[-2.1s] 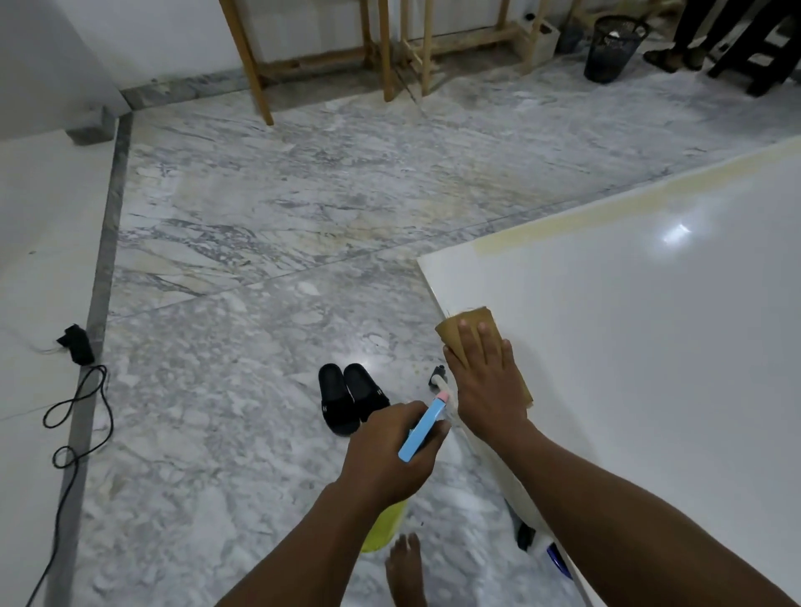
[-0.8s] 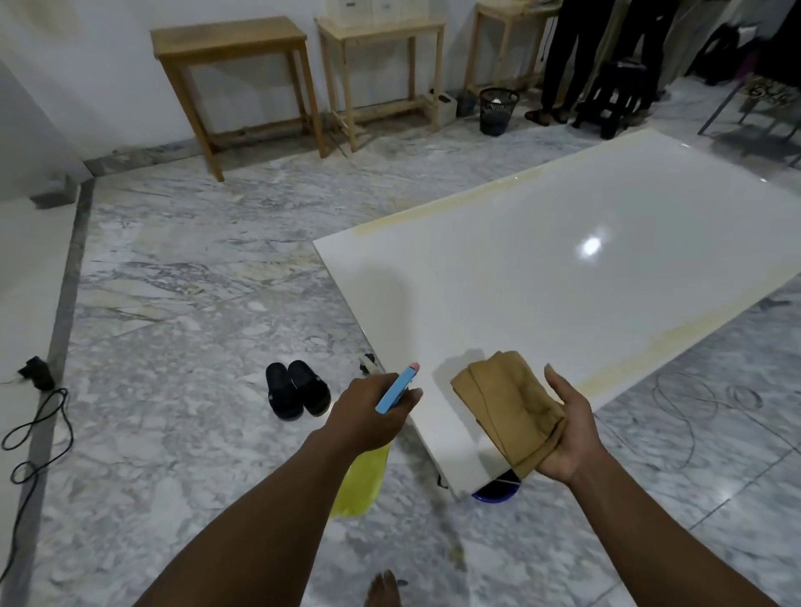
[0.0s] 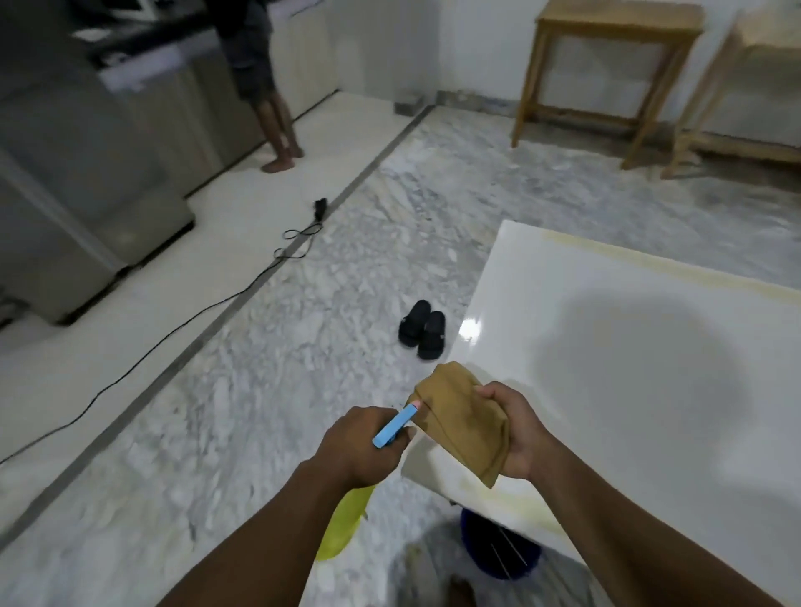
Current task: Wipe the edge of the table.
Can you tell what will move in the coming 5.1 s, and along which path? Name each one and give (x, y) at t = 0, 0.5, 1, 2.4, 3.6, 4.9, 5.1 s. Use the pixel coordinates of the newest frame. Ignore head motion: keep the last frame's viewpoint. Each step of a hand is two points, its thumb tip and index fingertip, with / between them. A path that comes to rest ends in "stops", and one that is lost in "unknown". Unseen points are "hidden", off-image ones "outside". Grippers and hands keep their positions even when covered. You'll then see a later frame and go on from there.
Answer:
yellow spray bottle with blue trigger head: (352, 502) outside outside outside outside hidden hidden
folded tan cloth: (462, 421) (499, 521) (431, 456) (695, 586) outside outside outside
left hand: (412, 426)/(391, 445) (396, 596)/outside (454, 606)/outside outside outside unknown
right hand: (476, 393)/(450, 410) (486, 498)/(485, 507) (427, 491)/(414, 459) outside/(645, 575) outside outside outside

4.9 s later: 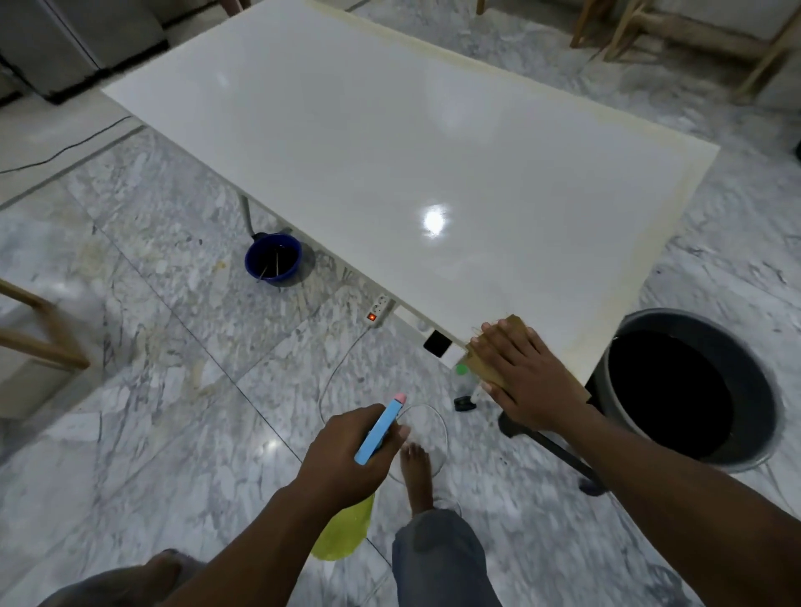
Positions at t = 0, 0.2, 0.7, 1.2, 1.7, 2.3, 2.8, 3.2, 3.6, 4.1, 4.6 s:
yellow spray bottle with blue trigger head: (349, 514) (370, 536) (408, 587) (295, 518) (78, 352) outside (2, 136) (9, 157) (20, 160) (36, 169) (95, 211)
folded tan cloth: (513, 357) (527, 366) (607, 460) (393, 349) (186, 245) (99, 101) (105, 60) (111, 92) (116, 98) (154, 122) (214, 162)
left hand: (406, 425)/(389, 439) (427, 441)/(406, 455) (463, 471)/(438, 490) (362, 409)/(335, 433) (145, 271)/(125, 287) (41, 94)/(19, 107) (37, 94)/(21, 106) (40, 120)/(41, 140) (58, 125)/(48, 139) (84, 138)/(63, 143) (138, 168)/(124, 180)
right hand: (489, 383)/(482, 337) (516, 396)/(504, 353) (609, 425)/(604, 393) (414, 296)/(371, 319) (192, 191)/(178, 232) (94, 70)/(86, 98) (96, 35)/(96, 54) (104, 112)/(106, 97) (123, 111)/(116, 101) (170, 143)/(145, 121) (235, 184)/(207, 164)

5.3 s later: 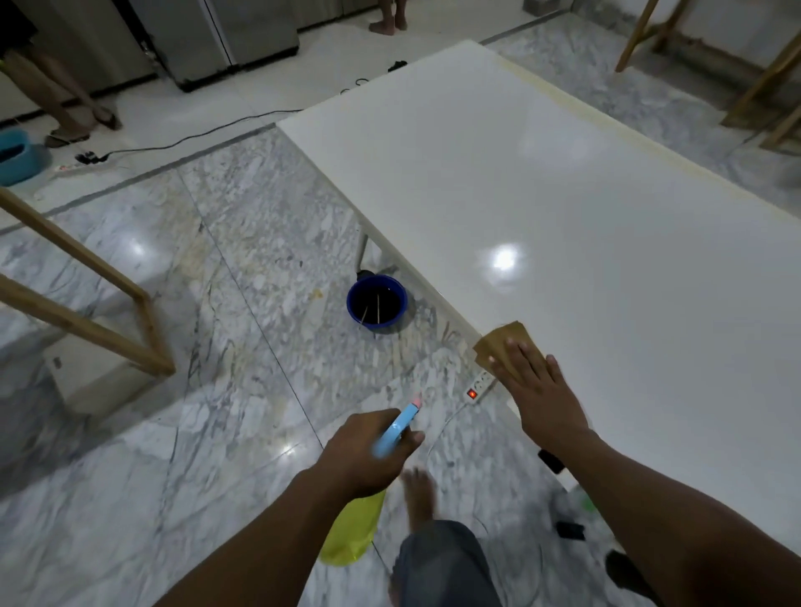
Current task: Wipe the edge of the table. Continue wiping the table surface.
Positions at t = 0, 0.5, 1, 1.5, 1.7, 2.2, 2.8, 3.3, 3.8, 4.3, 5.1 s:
yellow spray bottle with blue trigger head: (358, 508) outside outside outside outside outside outside outside outside outside outside
folded tan cloth: (508, 354) (644, 493) outside outside outside outside outside outside outside outside outside
left hand: (422, 430)/(395, 447) (597, 586)/outside outside outside outside outside outside outside outside outside outside
right hand: (537, 402)/(500, 356) (693, 582)/(637, 508) outside outside outside outside outside outside outside outside outside

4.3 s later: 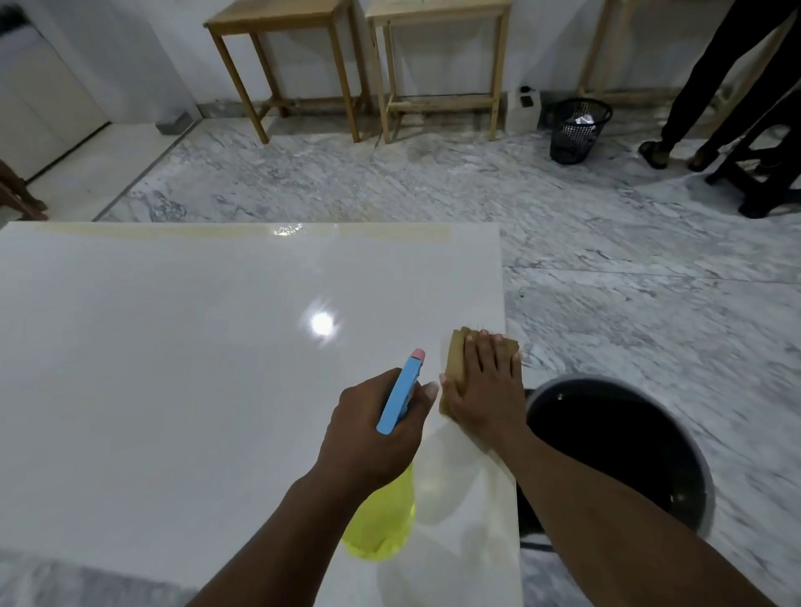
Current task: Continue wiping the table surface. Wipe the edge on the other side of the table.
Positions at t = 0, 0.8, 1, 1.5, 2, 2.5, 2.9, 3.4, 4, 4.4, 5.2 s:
yellow spray bottle with blue trigger head: (383, 502) outside outside (393, 582) (438, 325) (440, 335) (416, 503) outside outside outside outside
folded tan cloth: (473, 368) outside outside (521, 424) (495, 244) (487, 265) (489, 399) outside outside outside outside
left hand: (430, 381)/(413, 404) outside outside (480, 460)/(448, 487) (475, 256)/(456, 275) (477, 266)/(458, 286) (470, 390)/(448, 413) outside outside outside outside
right hand: (448, 374)/(475, 338) outside outside (538, 385)/(519, 387) (505, 217)/(509, 216) (485, 264)/(496, 242) (488, 392)/(503, 359) outside outside outside outside

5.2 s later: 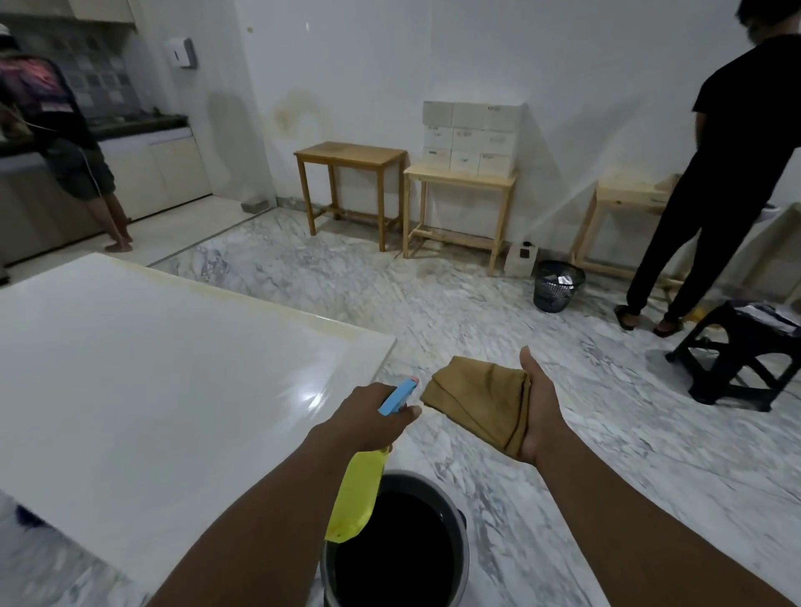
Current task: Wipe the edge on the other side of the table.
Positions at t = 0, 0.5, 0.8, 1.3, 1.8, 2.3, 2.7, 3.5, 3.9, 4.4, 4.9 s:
yellow spray bottle with blue trigger head: (363, 473) (440, 403) (470, 370) (435, 291) (382, 260) (331, 240) (246, 233) (143, 233) (126, 230) (135, 236) (163, 239)
folded tan cloth: (479, 402) (508, 334) (508, 303) (465, 246) (411, 222) (329, 206) (249, 205) (119, 220) (84, 258) (92, 261) (119, 270)
left hand: (421, 404)/(399, 419) (469, 346)/(452, 361) (494, 322)/(478, 335) (452, 259)/(443, 267) (387, 231)/(380, 240) (325, 215)/(320, 224) (239, 212)/(236, 218) (123, 221)/(126, 230) (103, 226)/(107, 232) (108, 233)/(113, 242) (133, 235)/(138, 246)
right hand: (523, 349)/(468, 377) (519, 295)/(490, 318) (517, 272)/(492, 291) (468, 224)/(451, 238) (409, 201)/(401, 215) (322, 189)/(316, 203) (241, 189)/(237, 203) (102, 216)/(111, 227) (95, 258)/(79, 265) (91, 263)/(73, 265) (121, 273)/(102, 274)

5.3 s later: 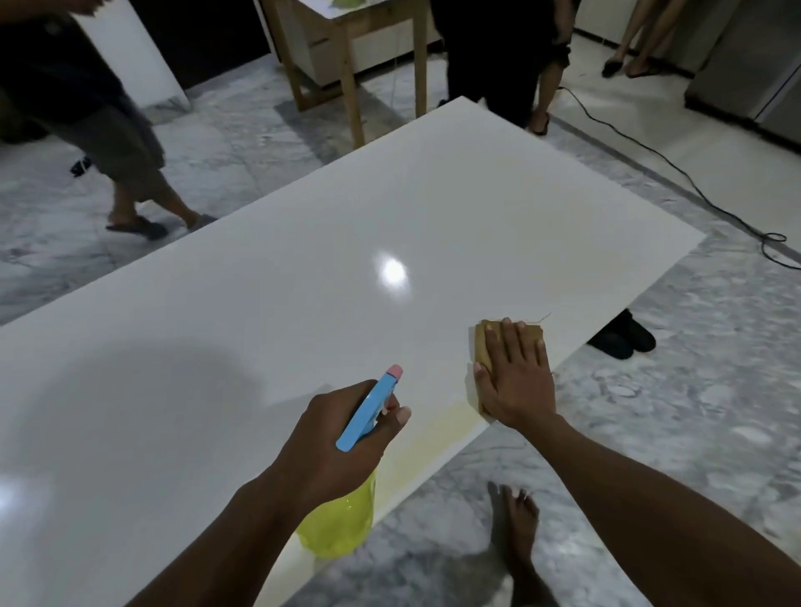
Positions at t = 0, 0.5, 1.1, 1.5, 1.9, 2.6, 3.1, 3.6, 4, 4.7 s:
yellow spray bottle with blue trigger head: (340, 508) outside outside outside outside outside outside outside outside (436, 452)
folded tan cloth: (506, 357) (436, 416) (310, 516) outside outside outside outside outside outside (640, 451)
left hand: (406, 404)/(389, 418) (220, 505)/(194, 536) (77, 581)/outside outside outside outside outside outside outside (599, 438)/(537, 414)
right hand: (482, 363)/(495, 326) (412, 426)/(429, 382) (282, 541)/(304, 478) outside/(148, 600) outside outside outside outside outside (705, 428)/(634, 392)

